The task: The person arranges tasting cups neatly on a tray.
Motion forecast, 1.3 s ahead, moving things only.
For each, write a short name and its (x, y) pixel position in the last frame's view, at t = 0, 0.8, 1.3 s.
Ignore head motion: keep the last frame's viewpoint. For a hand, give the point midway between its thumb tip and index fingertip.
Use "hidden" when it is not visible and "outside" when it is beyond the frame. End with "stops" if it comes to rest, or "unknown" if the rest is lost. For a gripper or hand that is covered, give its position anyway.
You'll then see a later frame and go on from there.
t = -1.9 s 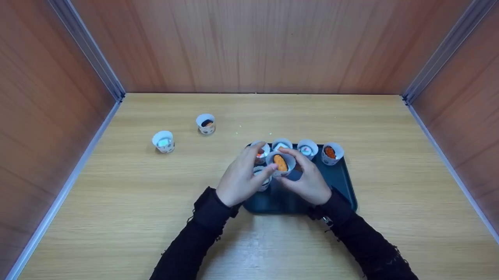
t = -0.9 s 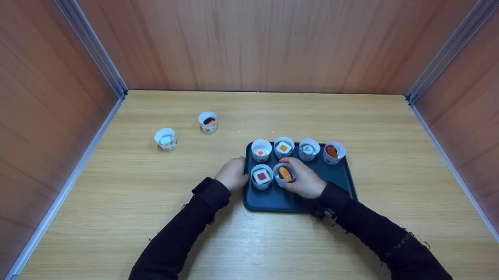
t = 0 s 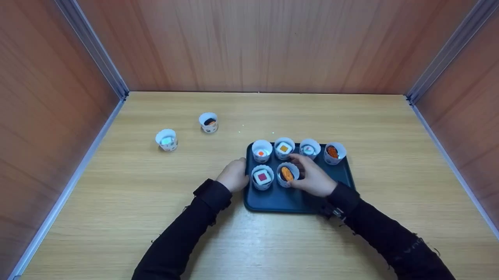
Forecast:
right hand: (286, 168) (346, 159) (345, 170)

